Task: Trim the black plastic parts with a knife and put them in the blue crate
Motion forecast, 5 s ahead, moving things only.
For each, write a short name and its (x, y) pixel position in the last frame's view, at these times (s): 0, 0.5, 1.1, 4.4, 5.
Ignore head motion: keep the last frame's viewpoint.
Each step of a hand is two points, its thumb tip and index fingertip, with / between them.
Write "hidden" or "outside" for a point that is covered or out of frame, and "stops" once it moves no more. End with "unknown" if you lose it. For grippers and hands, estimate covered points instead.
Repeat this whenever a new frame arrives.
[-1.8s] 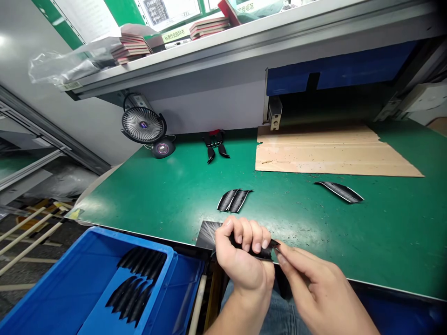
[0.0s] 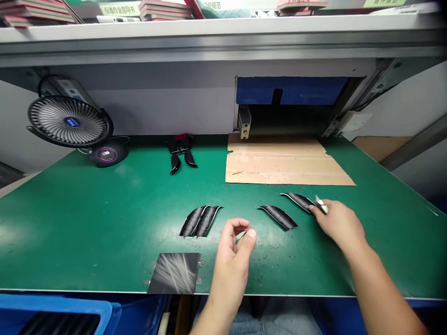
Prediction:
craft knife with cream handle: (322, 206) (281, 294) (255, 315) hidden hidden
curved black plastic part: (302, 202) (226, 285) (224, 332) (272, 237) (272, 237)
pair of curved black plastic parts: (196, 221) (196, 221) (196, 221) outside (169, 275)
left hand: (251, 230)/(248, 227) (195, 244)/(199, 277) (178, 290)/outside (174, 334)/outside (119, 270)/(126, 272)
right hand: (316, 207)/(321, 207) (276, 306)/(259, 267) (254, 323)/(247, 334) outside/(205, 314) (180, 310)/(176, 282)

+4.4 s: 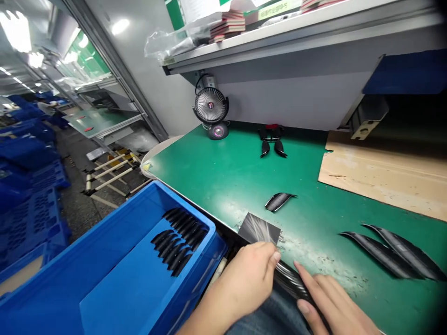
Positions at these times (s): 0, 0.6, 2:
pair of curved black plastic parts: (292, 281) (244, 222) (250, 217)
left hand: (279, 255)/(280, 270) (229, 200)/(231, 204) (229, 202)/(232, 206)
right hand: (295, 302)/(293, 263) (268, 249)/(266, 229) (268, 249)/(272, 231)

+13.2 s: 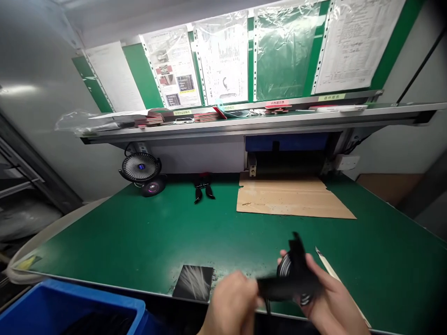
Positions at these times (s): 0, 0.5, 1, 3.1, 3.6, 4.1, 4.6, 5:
craft knife with cream handle: (335, 277) (335, 277) (335, 277) (335, 277) (335, 277) (291, 283) (249, 306) (252, 310)
black plastic sprue: (267, 300) (255, 264) (251, 258) hidden hidden hidden hidden hidden
curved black plastic part: (276, 288) (229, 240) (230, 235) hidden (224, 279) (227, 270) (222, 275) (223, 279)
curved black plastic part: (275, 309) (274, 294) (265, 286) hidden (262, 252) stops
curved black plastic part: (286, 265) (276, 223) (283, 231) stops
curved black plastic part: (299, 261) (302, 228) (295, 228) stops
left hand: (260, 292)/(268, 297) (243, 267)/(246, 267) (241, 265)/(245, 263) (208, 286)/(212, 267) (220, 255)/(223, 256) (213, 242)/(221, 250) (210, 245)/(219, 257) (209, 248)/(220, 262)
right hand: (301, 258)/(280, 258) (278, 218)/(280, 218) (272, 286)/(256, 292) unknown

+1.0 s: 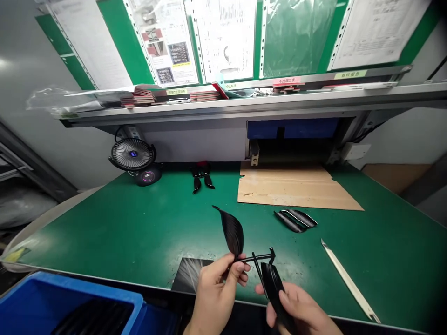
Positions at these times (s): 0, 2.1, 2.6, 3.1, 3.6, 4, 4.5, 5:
craft knife with cream handle: (350, 282) (350, 282) (350, 282) (304, 285) (258, 314) (260, 317) (260, 311) (283, 299)
curved black plastic part: (233, 232) hidden (225, 279) (229, 270) (224, 278) (225, 284) stops
curved black plastic part: (275, 292) hidden (267, 249) stops
left hand: (245, 266)/(249, 262) (208, 289)/(212, 264) (220, 252)/(224, 253) (213, 239)/(222, 247) (210, 243)/(221, 257) (208, 247)/(222, 263) (206, 250)/(222, 265) (219, 254)/(218, 255)

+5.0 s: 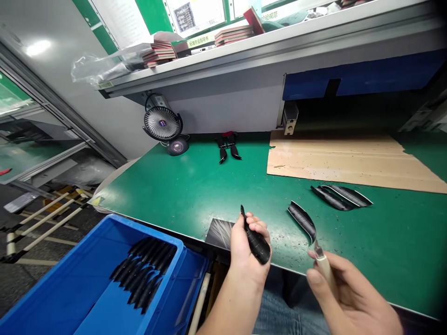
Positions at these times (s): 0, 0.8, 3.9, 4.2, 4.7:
craft knife with cream handle: (325, 268) (315, 253) hidden (306, 249) (322, 193)
curved black plastic part: (256, 242) (271, 232) (258, 198) stops
curved black plastic part: (302, 221) (302, 221) (255, 237) (248, 197) (255, 196)
curved black plastic part: (331, 198) (331, 198) (331, 198) (331, 198) (333, 187)
left hand: (248, 216)/(247, 217) (271, 208)/(267, 208) (250, 210)/(246, 211) (248, 179)/(250, 192) (251, 175)/(250, 172)
right hand: (305, 273)/(306, 259) (297, 242)/(293, 238) unknown

